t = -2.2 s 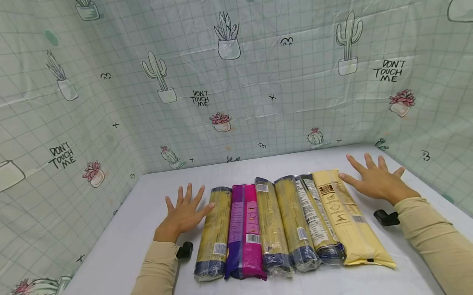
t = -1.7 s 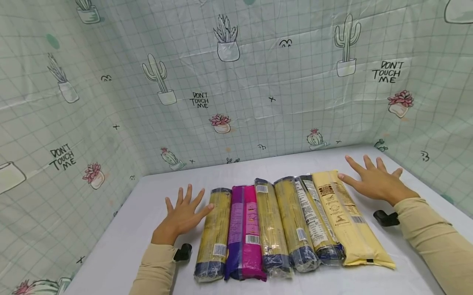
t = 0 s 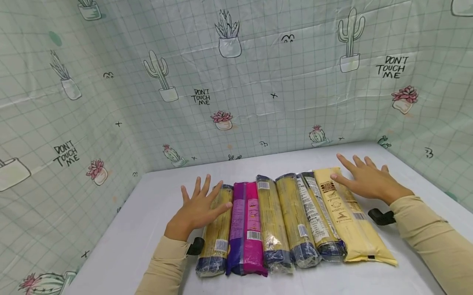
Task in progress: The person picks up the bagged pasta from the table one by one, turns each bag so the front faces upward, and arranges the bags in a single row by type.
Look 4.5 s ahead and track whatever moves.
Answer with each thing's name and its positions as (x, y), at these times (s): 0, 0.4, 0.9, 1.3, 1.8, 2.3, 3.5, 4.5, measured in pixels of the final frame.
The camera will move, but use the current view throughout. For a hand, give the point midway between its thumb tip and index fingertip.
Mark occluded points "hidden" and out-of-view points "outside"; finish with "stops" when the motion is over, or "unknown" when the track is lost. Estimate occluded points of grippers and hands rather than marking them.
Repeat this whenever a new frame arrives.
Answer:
left hand: (228, 191) (233, 195) (235, 197) (241, 200) (258, 204) (268, 205) (308, 213) (328, 215)
right hand: (335, 164) (330, 167) (329, 173) (331, 174) (330, 180) (330, 181) (333, 186) unknown

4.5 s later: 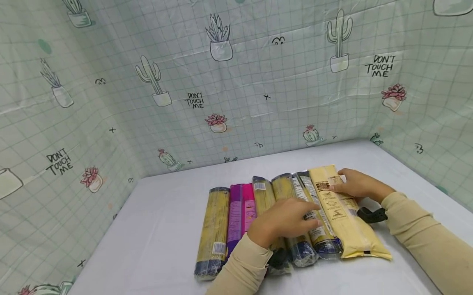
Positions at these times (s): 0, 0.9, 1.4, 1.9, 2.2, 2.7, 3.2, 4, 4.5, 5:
yellow pasta bag: hidden (343, 212) (346, 208) (335, 199) (331, 194) (326, 183) (326, 177) (323, 170) (319, 173) (317, 172)
left hand: (323, 214) (331, 222) (335, 226) (334, 226) (333, 225) (329, 203) (326, 196) (321, 192) (319, 193) (315, 195)

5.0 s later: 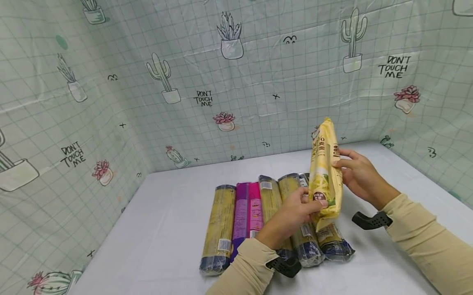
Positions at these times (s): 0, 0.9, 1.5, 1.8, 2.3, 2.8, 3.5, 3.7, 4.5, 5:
yellow pasta bag: (326, 173) (322, 168) (325, 171) (326, 171) (328, 170) (330, 171) (331, 172) (329, 174) (330, 175) (340, 177)
left hand: (324, 196) (323, 197) (326, 199) (326, 197) (325, 192) (323, 191) (332, 197) (332, 199) (336, 201) (351, 205)
right hand: (332, 155) (323, 161) (321, 163) (323, 162) (325, 160) (327, 159) (326, 161) (325, 163) (329, 164) (338, 165)

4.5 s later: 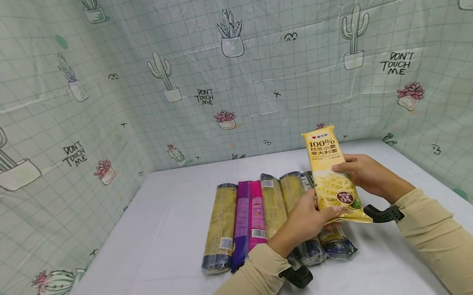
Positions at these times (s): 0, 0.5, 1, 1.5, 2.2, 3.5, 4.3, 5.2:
yellow pasta bag: (332, 174) (341, 176) (343, 176) (348, 175) (349, 181) (346, 181) (344, 179) (348, 181)
left hand: (337, 199) (352, 204) (351, 208) (352, 207) (351, 202) (356, 203) (366, 208) (369, 218)
right hand: (330, 162) (339, 163) (344, 163) (349, 162) (351, 171) (356, 175) (356, 174) (361, 178)

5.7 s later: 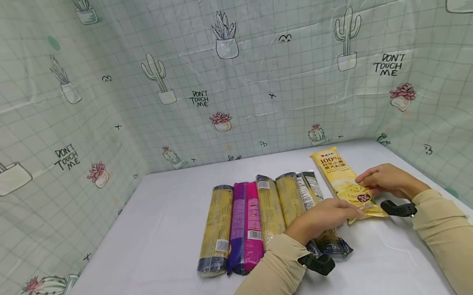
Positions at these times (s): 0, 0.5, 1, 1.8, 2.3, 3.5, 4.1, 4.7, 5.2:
clear spaghetti bag with navy ends and white label: (321, 215) (321, 215) (321, 215) (321, 215) (321, 215) (321, 215) (321, 212) (323, 209) (325, 203)
left hand: (361, 213) (359, 211) (343, 211) (329, 227) (316, 226) (314, 228) (316, 227) (321, 221) (328, 217)
right hand: (357, 182) (359, 178) (357, 174) (327, 179) (319, 190) (317, 195) (316, 198) (319, 193) (322, 187)

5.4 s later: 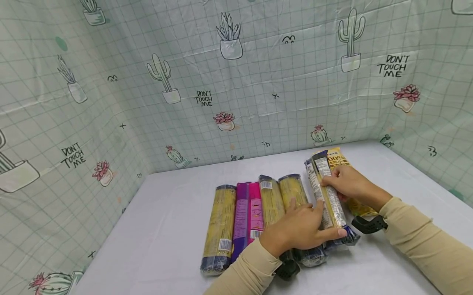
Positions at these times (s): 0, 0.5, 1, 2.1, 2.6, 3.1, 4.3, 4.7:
clear spaghetti bag with navy ends and white label: (329, 197) (332, 191) (329, 188) (320, 186) (319, 184) (323, 183) (323, 182) (326, 182)
left hand: (333, 212) (336, 202) (335, 200) (321, 191) (317, 186) (320, 187) (323, 195) (322, 196)
right hand: (328, 184) (331, 173) (327, 172) (325, 166) (321, 164) (322, 162) (330, 156) (333, 155)

